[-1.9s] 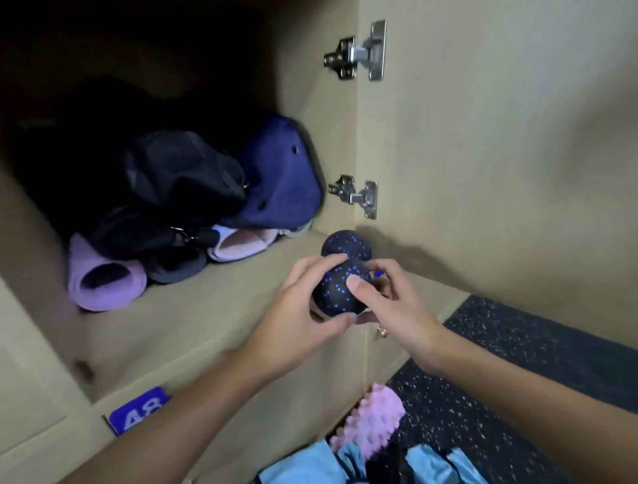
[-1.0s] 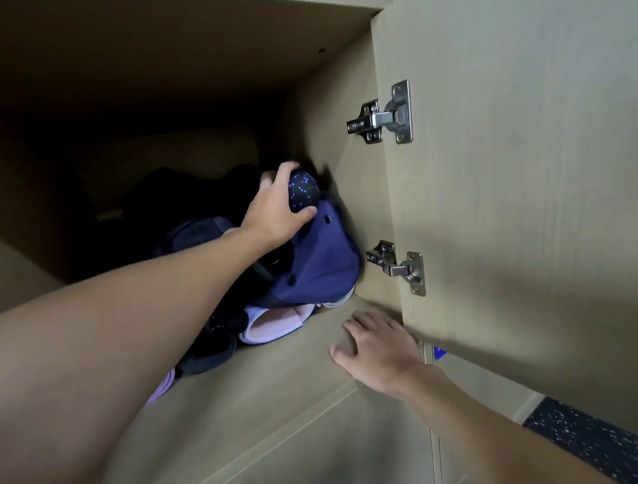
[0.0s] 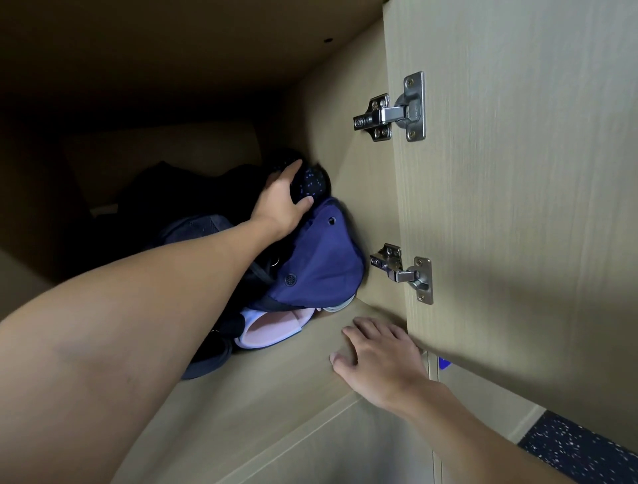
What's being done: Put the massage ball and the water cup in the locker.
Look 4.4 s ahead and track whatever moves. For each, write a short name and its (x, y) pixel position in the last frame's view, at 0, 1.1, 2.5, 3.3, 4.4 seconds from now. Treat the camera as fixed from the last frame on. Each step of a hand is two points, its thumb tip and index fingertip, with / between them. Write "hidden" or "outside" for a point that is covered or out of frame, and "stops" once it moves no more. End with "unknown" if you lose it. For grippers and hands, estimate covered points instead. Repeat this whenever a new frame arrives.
black massage ball with blue speckles: (310, 181) (273, 206) hidden hidden (264, 219)
black shaker water cup: hidden hidden outside outside (336, 283)
left hand: (310, 197)/(295, 160) (283, 226)/(269, 191) outside outside (353, 337)/(304, 286)
right hand: (336, 352)/(340, 323) (331, 347)/(340, 323) outside outside (342, 407)/(367, 340)

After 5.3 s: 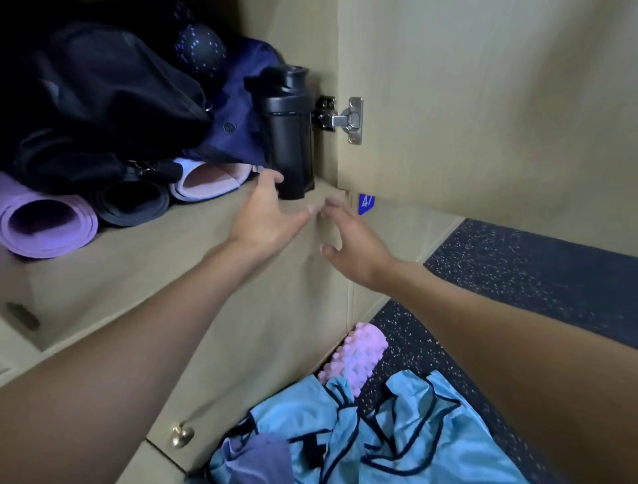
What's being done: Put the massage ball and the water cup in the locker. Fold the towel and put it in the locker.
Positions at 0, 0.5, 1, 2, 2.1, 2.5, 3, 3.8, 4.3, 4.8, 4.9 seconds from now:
light blue towel with black trim: (404, 439) outside outside hidden hidden hidden hidden hidden hidden hidden hidden
left hand: (312, 209)/(288, 183) (358, 436)/(352, 421) (377, 454)/(380, 458) outside outside (610, 224)/(609, 272) (544, 354)/(537, 372) outside outside outside/(564, 356) unknown
right hand: (322, 246)/(324, 208) (398, 438)/(392, 417) (397, 462)/(398, 468) outside outside outside outside outside outside outside outside

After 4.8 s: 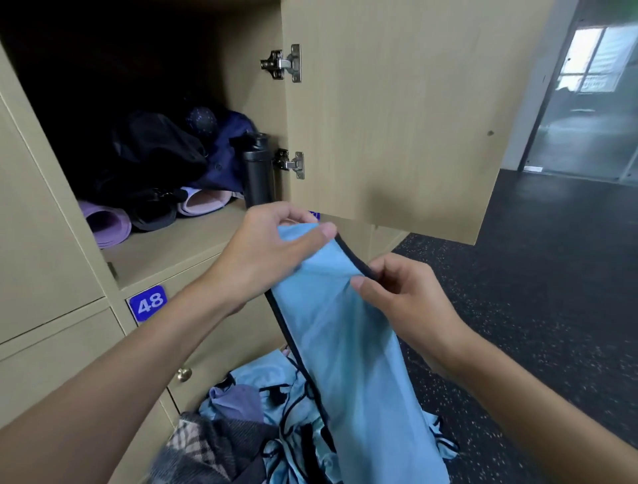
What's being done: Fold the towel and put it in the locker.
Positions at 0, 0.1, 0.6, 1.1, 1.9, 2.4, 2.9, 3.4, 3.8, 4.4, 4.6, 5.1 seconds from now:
light blue towel with black trim: (354, 364) (361, 371) (348, 359) (356, 384) (333, 388) (318, 406) (303, 399) (312, 391) (324, 391) (327, 376) (327, 378) (340, 377)
left hand: (334, 227)/(325, 234) (367, 257)/(349, 262) (290, 214)/(284, 225) (352, 302)/(348, 304) (314, 287)/(311, 295) (364, 327)/(358, 320) (343, 309)/(345, 294) (378, 294)/(354, 299) (378, 300)/(352, 291) (325, 265)/(325, 270) (317, 262)/(322, 269) (368, 283)/(361, 284)
right hand: (351, 277)/(364, 291) (352, 278)/(367, 291) (344, 291)/(364, 302) (342, 301)/(349, 304) (349, 298)/(352, 302) (345, 307)/(348, 314) (378, 286)/(376, 277) (393, 288)/(360, 268) (372, 267)/(390, 288) (380, 251)/(385, 262) (395, 234)/(394, 249) (380, 239)/(390, 255)

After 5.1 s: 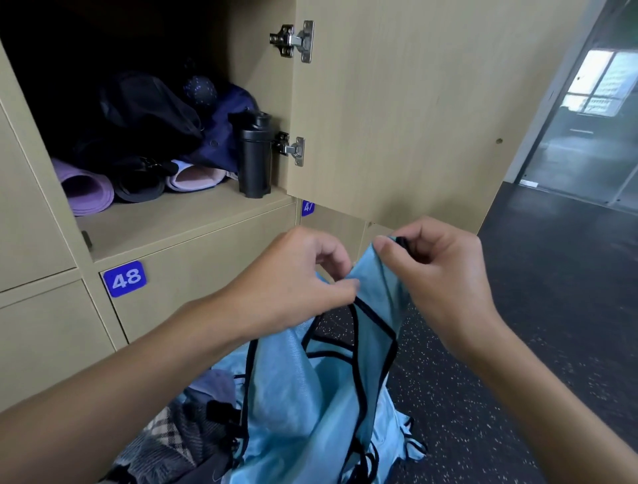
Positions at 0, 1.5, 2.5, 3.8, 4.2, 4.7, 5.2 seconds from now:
light blue towel with black trim: (319, 379) (369, 329) (330, 260) (352, 313) (343, 325) (366, 338) (350, 324)
left hand: (359, 284)/(351, 284) (392, 229)/(361, 236) (310, 131)/(287, 90) (350, 234)/(293, 156) (331, 252)/(303, 174) (342, 267)/(339, 191) (343, 256)/(330, 180)
right hand: (376, 239)/(385, 257) (392, 190)/(385, 199) (362, 131)/(363, 132) (376, 215)/(433, 142) (379, 235)/(411, 167) (388, 229)/(417, 173) (375, 264)/(416, 179)

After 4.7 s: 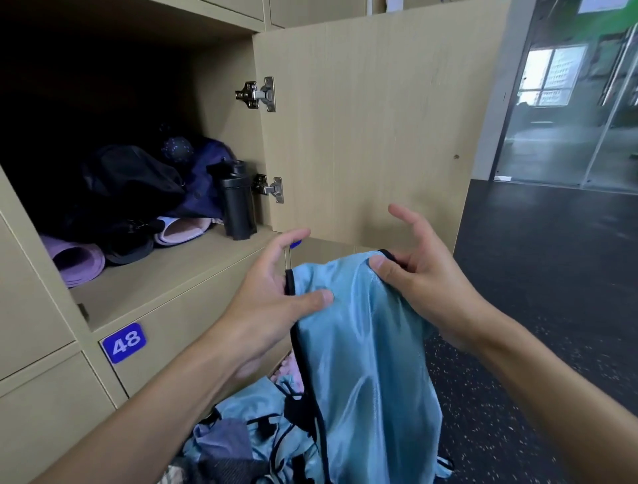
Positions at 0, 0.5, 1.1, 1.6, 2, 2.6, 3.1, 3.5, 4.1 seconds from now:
light blue towel with black trim: (364, 364) (346, 354) (320, 335) (355, 347) (348, 358) (365, 364) (354, 365) (318, 359) (324, 349)
left hand: (331, 300)/(317, 230) (329, 289)/(307, 222) (300, 251)/(266, 206) (326, 288)/(277, 229) (338, 301)/(281, 232) (335, 302)/(281, 237) (327, 312)/(303, 237) (299, 265)/(276, 237) (278, 261)/(282, 248)
right hand: (366, 258)/(384, 203) (361, 292)/(385, 208) (363, 279)/(420, 215) (371, 266)/(418, 199) (367, 274)/(408, 206) (361, 279)/(409, 209) (392, 262)/(414, 221) (366, 301)/(394, 230) (414, 260)/(402, 258)

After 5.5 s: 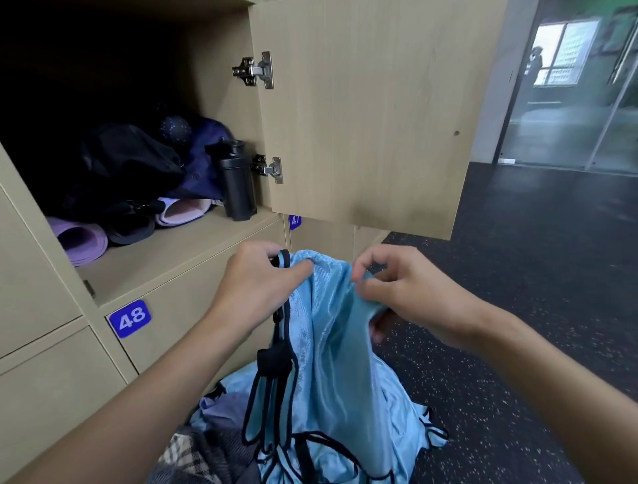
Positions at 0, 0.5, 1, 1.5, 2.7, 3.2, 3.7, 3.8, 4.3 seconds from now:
light blue towel with black trim: (329, 359) (343, 352) (330, 351) (340, 321) (342, 326) (337, 286) (259, 253) (243, 252) (195, 224)
left hand: (309, 263)/(286, 280) (346, 305)/(339, 259) (326, 275)/(337, 263) (310, 248)/(312, 217) (343, 292)/(329, 260) (324, 271)/(282, 226) (252, 252)/(246, 234) (233, 250)/(212, 221) (184, 213)/(177, 188)
right hand: (355, 285)/(353, 284) (372, 294)/(330, 278) (349, 292)/(360, 289) (342, 304)/(337, 258) (350, 275)/(344, 250) (340, 254)/(358, 207) (268, 228)/(287, 199) (257, 234)/(273, 203) (202, 229)/(214, 212)

